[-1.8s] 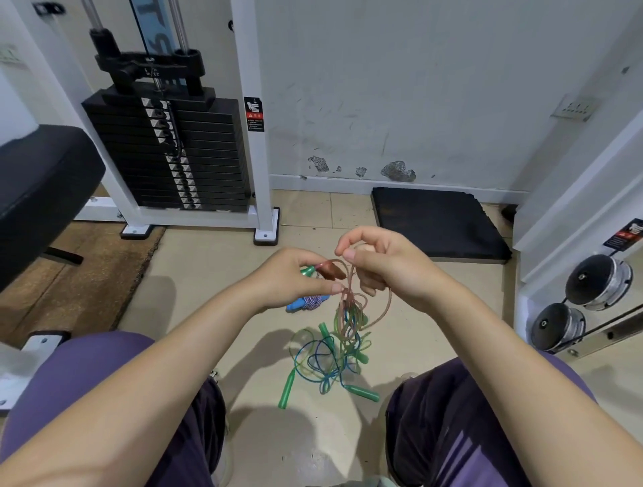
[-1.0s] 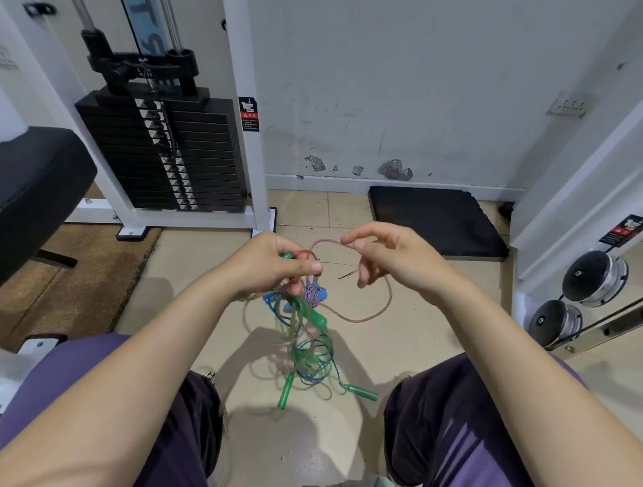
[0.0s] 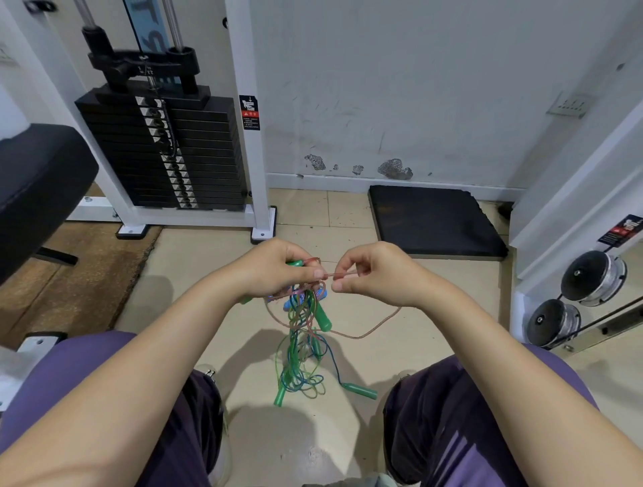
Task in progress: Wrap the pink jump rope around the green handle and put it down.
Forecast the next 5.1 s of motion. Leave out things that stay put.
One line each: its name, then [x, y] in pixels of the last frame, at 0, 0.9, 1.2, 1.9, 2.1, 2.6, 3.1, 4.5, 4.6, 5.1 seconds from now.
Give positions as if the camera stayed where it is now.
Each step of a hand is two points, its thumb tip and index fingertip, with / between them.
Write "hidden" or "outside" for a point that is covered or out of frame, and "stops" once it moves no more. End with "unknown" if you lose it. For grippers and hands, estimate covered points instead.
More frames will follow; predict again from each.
pink jump rope with green handles: [315, 281] [307, 265] [295, 255] [328, 286] [321, 280] [313, 277] [307, 273] [311, 273] stops
tangle of blue and green jump ropes: [303, 351] [299, 345] [308, 351] [318, 367] [308, 381] [308, 381] [308, 381] [304, 375] stops
left hand: [324, 274]/[322, 279] [313, 240]/[306, 247] [283, 211]/[279, 220] [330, 299]/[338, 283] [317, 285]/[317, 287] [329, 268]/[326, 277] [321, 264]/[325, 273] [331, 261]/[331, 275] [328, 272]/[329, 277] [321, 272]/[312, 282]
right hand: [331, 282]/[337, 280] [346, 279]/[342, 283] [328, 270]/[344, 273] [347, 239]/[338, 240] [374, 218]/[360, 217] [337, 267]/[345, 231] [331, 266]/[346, 262] [328, 279]/[333, 259] [328, 278]/[334, 267] [337, 269]/[339, 243]

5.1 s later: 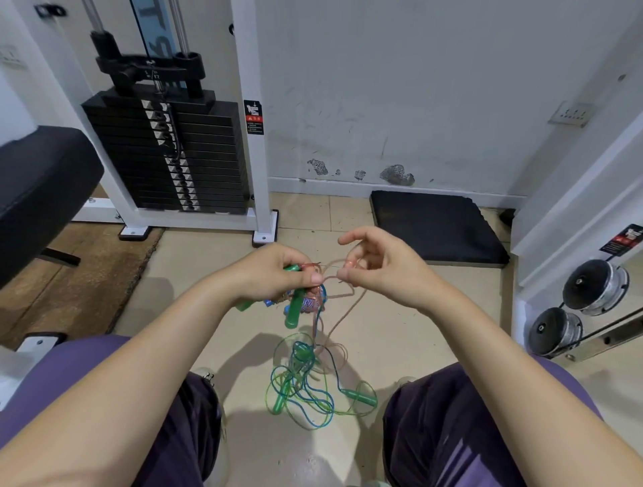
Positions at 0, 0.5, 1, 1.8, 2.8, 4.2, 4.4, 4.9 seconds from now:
pink jump rope with green handles: [316, 279] [314, 267] [339, 275] [318, 267] [306, 265] [312, 270] [319, 278] [322, 281]
left hand: [323, 277]/[314, 287] [317, 262]/[308, 268] [321, 242]/[311, 266] [324, 279]/[309, 275] [316, 259]/[305, 271] [318, 259]/[317, 257] [331, 287]/[336, 283] [335, 276]/[336, 283]
right hand: [339, 274]/[341, 248] [342, 261]/[340, 266] [351, 248]/[342, 249] [357, 255]/[347, 261] [330, 275]/[340, 277] [344, 263]/[350, 280] [355, 242]/[339, 248] [337, 262]/[337, 266]

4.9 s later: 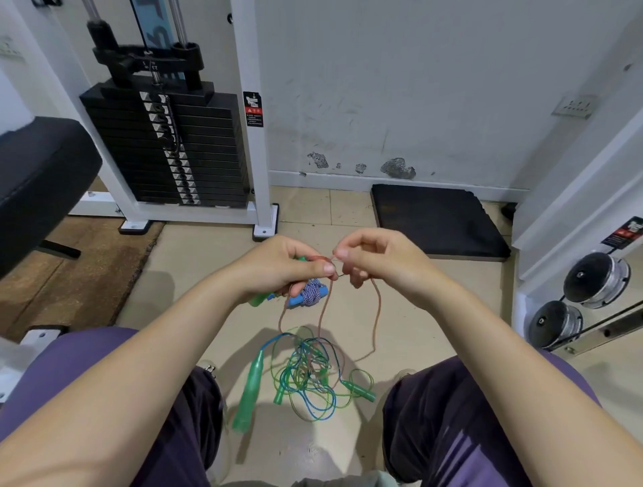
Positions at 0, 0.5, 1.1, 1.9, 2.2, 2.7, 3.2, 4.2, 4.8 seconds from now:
pink jump rope with green handles: [321, 273] [313, 256] [321, 276] [315, 265] [312, 265] [301, 274] [301, 297] [321, 234] [317, 263]
left hand: [335, 268]/[336, 275] [311, 261]/[306, 274] [331, 273]/[328, 282] [327, 264]/[329, 261] [308, 271]/[293, 292] [326, 282]/[326, 275] [339, 292]/[335, 293] [327, 241]/[319, 253] [321, 277]/[302, 276]
right hand: [337, 254]/[337, 257] [366, 231]/[364, 239] [335, 269]/[343, 270] [332, 272]/[341, 265] [372, 216]/[370, 223] [334, 263]/[343, 265] [334, 256]/[331, 258] [365, 224]/[369, 225] [337, 270]/[336, 271]

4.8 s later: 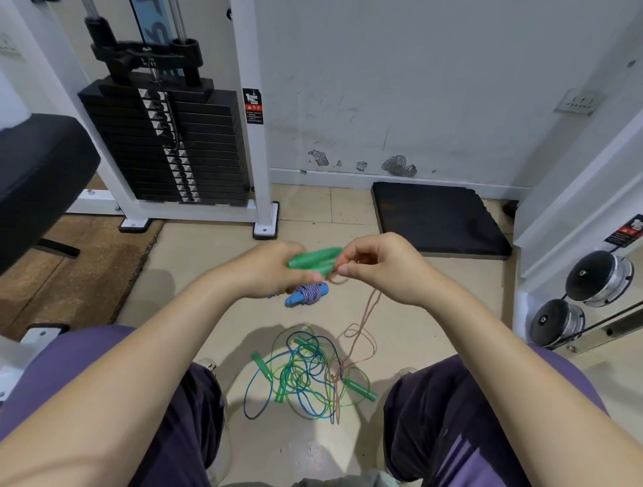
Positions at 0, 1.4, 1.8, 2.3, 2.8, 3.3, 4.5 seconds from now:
pink jump rope with green handles: [318, 261] [317, 208] [322, 243] [346, 267] [341, 275] [341, 258] [340, 267]
left hand: [322, 276]/[303, 275] [302, 205]/[305, 223] [314, 233]/[295, 244] [342, 255]/[338, 267] [342, 264]/[331, 283] [336, 249]/[327, 266] [341, 257]/[335, 273]
right hand: [338, 269]/[337, 270] [346, 238]/[334, 250] [324, 263]/[331, 271] [344, 232]/[354, 252] [335, 238]/[347, 256] [352, 211]/[345, 249] [339, 232]/[344, 245]

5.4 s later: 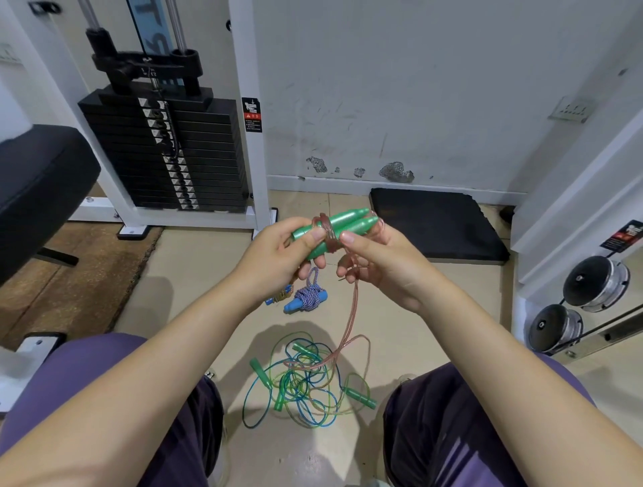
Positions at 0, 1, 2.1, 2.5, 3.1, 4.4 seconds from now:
pink jump rope with green handles: [332, 231] [345, 277] [341, 274] [287, 205] [283, 206] [337, 291]
left hand: [321, 229]/[327, 240] [338, 276]/[341, 280] [346, 279]/[330, 294] [288, 202]/[289, 227] [279, 200]/[283, 224] [342, 292]/[326, 309]
right hand: [336, 239]/[333, 229] [344, 238]/[354, 253] [341, 241]/[337, 251] [330, 264]/[324, 266] [369, 237]/[357, 247] [332, 267]/[342, 275]

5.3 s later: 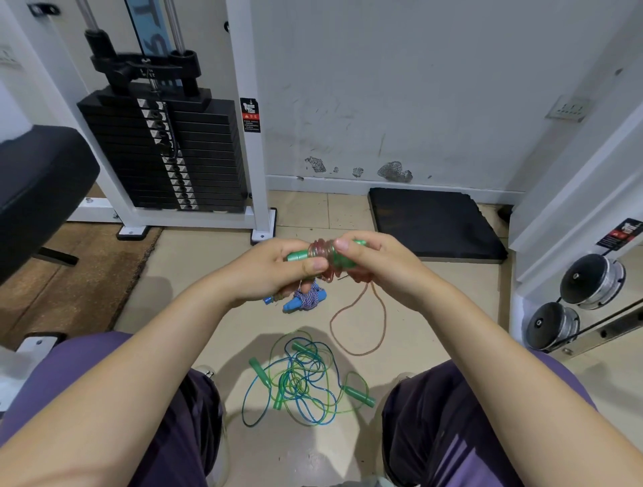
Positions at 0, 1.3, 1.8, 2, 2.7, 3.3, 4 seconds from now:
pink jump rope with green handles: [327, 257] [332, 279] [332, 288] [332, 279] [304, 220] [331, 279] [331, 285]
left hand: [331, 259]/[327, 273] [340, 274]/[325, 303] [353, 294]/[337, 303] [346, 287]/[331, 294] [313, 217]/[304, 221] [345, 288]/[337, 278] [343, 302]/[326, 300]
right hand: [328, 243]/[327, 254] [331, 237]/[341, 255] [324, 259]/[342, 255] [325, 253]/[336, 264] [319, 265]/[310, 257] [333, 258]/[340, 267] [328, 264]/[353, 256]

